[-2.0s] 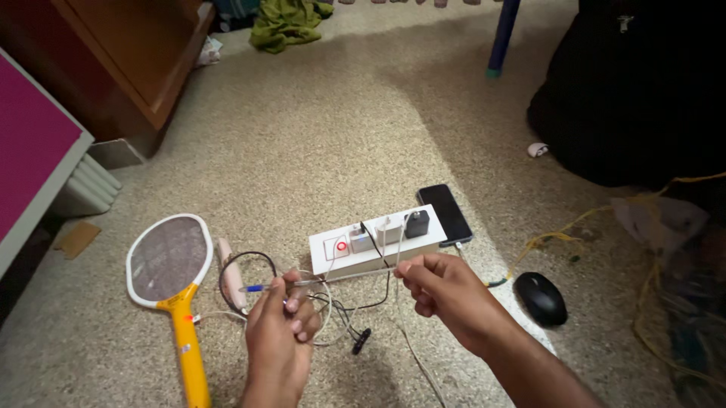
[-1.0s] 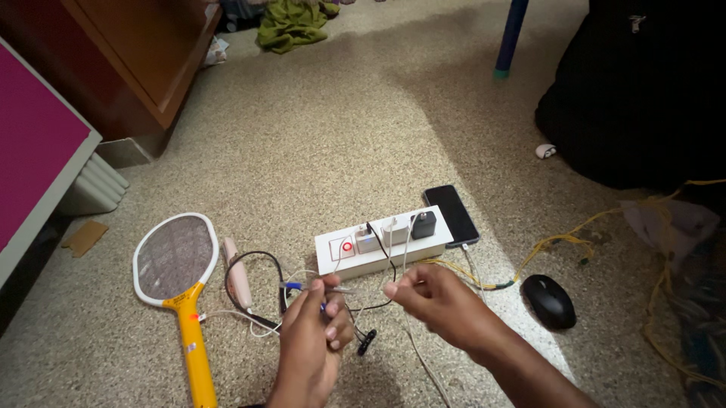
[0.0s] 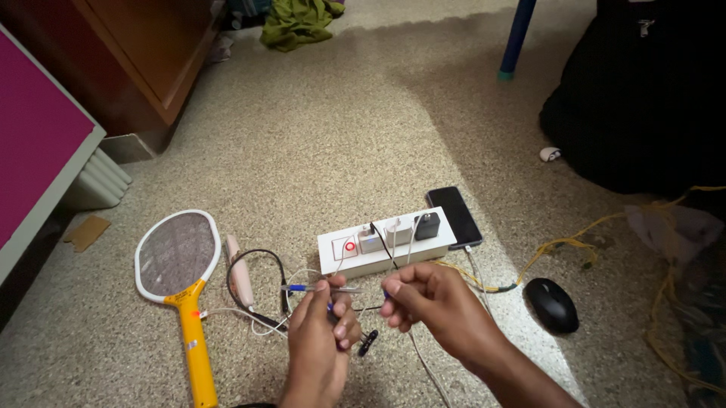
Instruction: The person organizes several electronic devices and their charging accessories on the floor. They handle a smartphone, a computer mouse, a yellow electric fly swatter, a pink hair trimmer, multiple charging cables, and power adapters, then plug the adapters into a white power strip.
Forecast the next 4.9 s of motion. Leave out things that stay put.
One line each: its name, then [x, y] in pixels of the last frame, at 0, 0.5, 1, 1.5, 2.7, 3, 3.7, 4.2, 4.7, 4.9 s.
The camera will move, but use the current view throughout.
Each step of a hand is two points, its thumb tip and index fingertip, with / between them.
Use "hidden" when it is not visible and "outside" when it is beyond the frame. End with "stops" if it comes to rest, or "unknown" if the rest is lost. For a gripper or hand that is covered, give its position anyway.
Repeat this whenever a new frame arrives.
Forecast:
blue and clear pen: [321, 289] [324, 288] [333, 290] [345, 287] [352, 290] [357, 295] [356, 292] [361, 281] [394, 245] [373, 279]
left hand: [321, 286]/[344, 286] [321, 284]/[346, 282] [330, 287]/[352, 285] [334, 282]/[357, 286] [339, 286]/[360, 288] [343, 290]/[366, 293] [341, 286]/[361, 291] [327, 270]/[376, 287] [325, 280]/[344, 262] [291, 281]/[307, 264]
right hand: [389, 286]/[384, 293] [389, 291]/[383, 285] [384, 298]/[377, 281] [382, 304]/[392, 300] [381, 292]/[389, 326] [388, 292]/[400, 323] [388, 285]/[395, 323] [388, 289]/[374, 288] [432, 249]/[419, 244] [404, 280]/[394, 275]

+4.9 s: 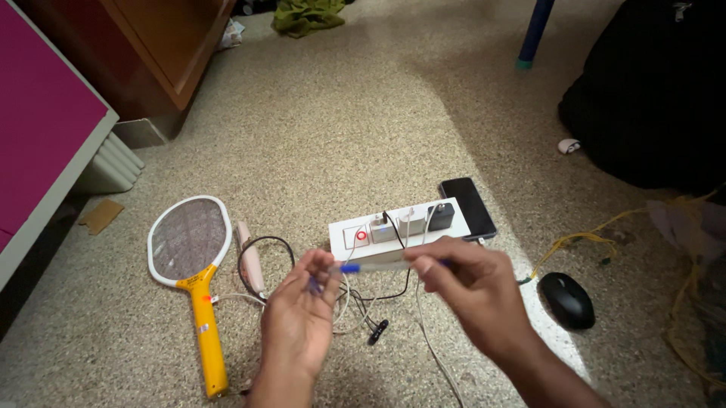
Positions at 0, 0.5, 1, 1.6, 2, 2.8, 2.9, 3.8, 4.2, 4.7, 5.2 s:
blue and clear pen: [386, 266] [349, 304] [347, 304] [337, 305] [341, 287] [195, 333] stops
black computer mouse: [566, 300] [566, 300] [566, 300] [566, 300] [566, 300] [566, 300] [566, 300] [545, 280] [517, 249] [391, 277] [407, 275]
left hand: [304, 266]/[319, 250] [288, 270]/[294, 251] [293, 271]/[298, 253] [306, 273]/[314, 256] [332, 262]/[340, 256] [161, 347]/[145, 349] [162, 341]/[146, 342] [284, 254]/[297, 290] [362, 269]/[376, 293] [357, 270]/[379, 269] [395, 277]/[400, 303]
right hand: [419, 268]/[409, 263] [378, 316]/[364, 298] [374, 318]/[360, 299] [369, 335]/[348, 308] [374, 297]/[364, 299] [410, 287]/[412, 270] [412, 284]/[412, 266] [537, 288]/[557, 272] [521, 226]/[505, 236] [385, 312]/[399, 241] [432, 250]/[411, 268]

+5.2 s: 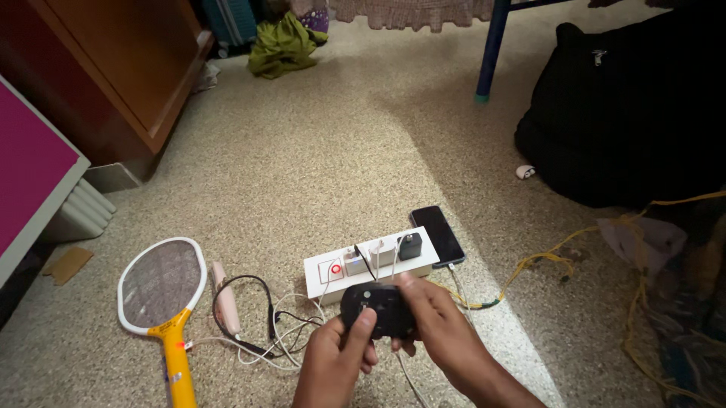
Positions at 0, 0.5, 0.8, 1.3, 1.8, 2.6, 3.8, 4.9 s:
black computer mouse: [377, 311] [510, 227] [517, 240] [491, 251] [501, 260] stops
black smartphone: [438, 236] [438, 236] [438, 236] [438, 236] [433, 229] [468, 207] [259, 319] [286, 297]
long white charging cable: [405, 371] [405, 371] [405, 371] [405, 371] [405, 371] [496, 329] [389, 405] [386, 387]
left hand: [367, 313]/[374, 337] [296, 292]/[331, 313] [256, 305]/[274, 310] [265, 315]/[277, 311] [267, 316]/[278, 313] [271, 294]/[287, 293] [174, 335]/[231, 281] [237, 299]/[283, 270]
right hand: [398, 285]/[381, 303] [538, 213]/[516, 220] [510, 245]/[531, 229] [475, 264]/[490, 240] [437, 270]/[447, 234] [451, 234]/[493, 209] [333, 331]/[332, 354] [352, 310]/[350, 328]

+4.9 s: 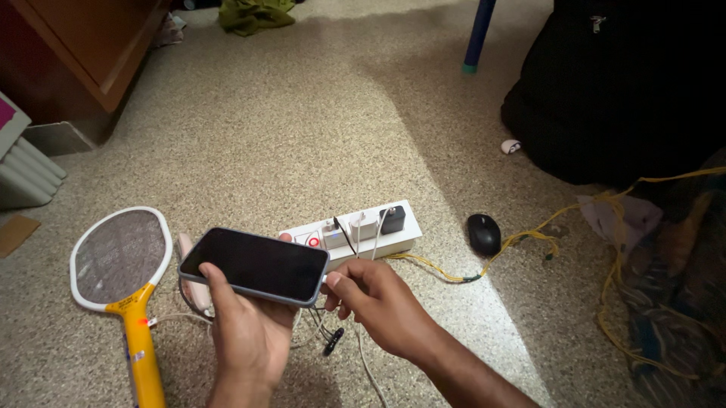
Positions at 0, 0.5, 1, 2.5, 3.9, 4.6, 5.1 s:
black smartphone: [255, 266] [255, 266] [321, 236] [440, 220] [433, 224] stops
pink hair trimmer: [195, 283] [195, 283] [195, 283] [195, 283] [167, 213] [204, 260] [221, 284]
short white charging cable: [297, 308] [297, 308] [297, 308] [297, 308] [259, 341] [265, 353] hidden
long white charging cable: [363, 357] [362, 351] [403, 323] [472, 324] [457, 303] stops
left hand: [199, 268]/[252, 238] [202, 265]/[254, 236] [249, 245]/[299, 235] [263, 263]/[251, 244] [194, 225]/[174, 222] [194, 256]/[217, 245] [180, 261]/[233, 274]
right hand: [328, 279]/[325, 298] [322, 287]/[320, 309] [372, 234]/[363, 254] [446, 245]/[465, 226] [446, 207]/[458, 187] [339, 251]/[341, 217] [292, 315]/[293, 305]

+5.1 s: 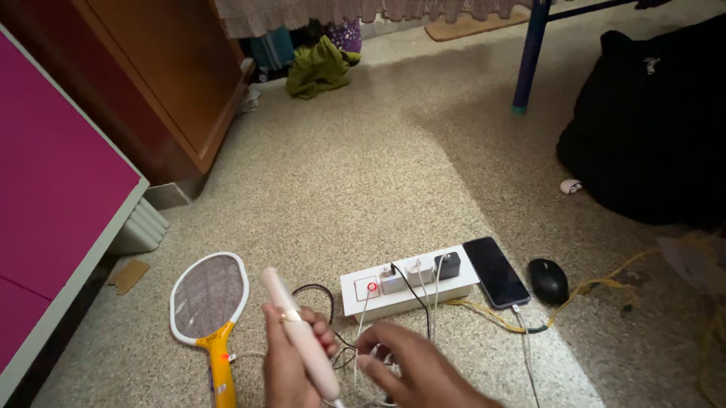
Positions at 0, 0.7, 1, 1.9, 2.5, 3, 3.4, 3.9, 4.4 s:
pink hair trimmer: [301, 334] [326, 325] [290, 338] [225, 316] [236, 301] [219, 304] [200, 311] [104, 401] [133, 399]
short white charging cable: hidden hidden hidden [326, 349] [352, 385] [329, 392] outside [334, 375] [359, 353]
left hand: [263, 309]/[307, 322] [322, 298]/[337, 300] [263, 308]/[291, 302] [199, 315]/[250, 295] [266, 280]/[280, 266] [245, 282]/[263, 270] [241, 288]/[252, 292] outside outside
right hand: [361, 367]/[361, 356] [346, 372]/[350, 354] [363, 351]/[363, 330] [326, 319]/[323, 329] [317, 314]/[321, 314] [313, 329]/[307, 349] [328, 349]/[333, 350] [345, 392]/[351, 385] [353, 390]/[354, 380]

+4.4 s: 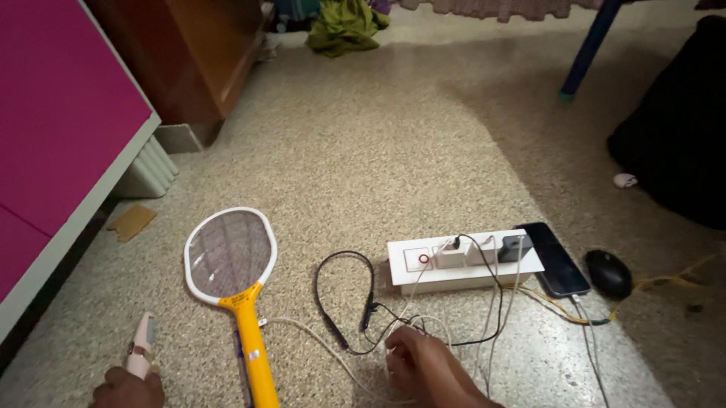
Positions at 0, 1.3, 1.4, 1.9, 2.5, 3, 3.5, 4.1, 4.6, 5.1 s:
pink hair trimmer: [140, 354] [247, 364] stops
black neckband earphones: [344, 254] [361, 247] [363, 249] [380, 223] [498, 236] [534, 239] [538, 224] [513, 225] [530, 228] [525, 227]
short white charging cable: [408, 323] [463, 370] [463, 370] [463, 370] [463, 370] hidden hidden hidden hidden hidden
black charging cable: [500, 308] [500, 308] [500, 308] [500, 308] [507, 301] [492, 288] [496, 284] [486, 285] stops
left hand: [158, 371]/[116, 387] [366, 300]/[345, 301] [362, 299]/[344, 303] [354, 250]/[353, 261] [404, 295]/[397, 282] [421, 303]/[416, 296] [419, 295]/[416, 292] [419, 295]/[423, 306] [422, 291]/[431, 303] [421, 293]/[426, 308]
right hand: [390, 360]/[389, 351] [472, 368]/[467, 361] [473, 368]/[468, 361] [443, 323]/[441, 303] [444, 306]/[436, 317] [444, 322]/[441, 325] [448, 319]/[449, 308] [442, 313]/[443, 328] [446, 310]/[460, 333] [445, 312]/[460, 334]

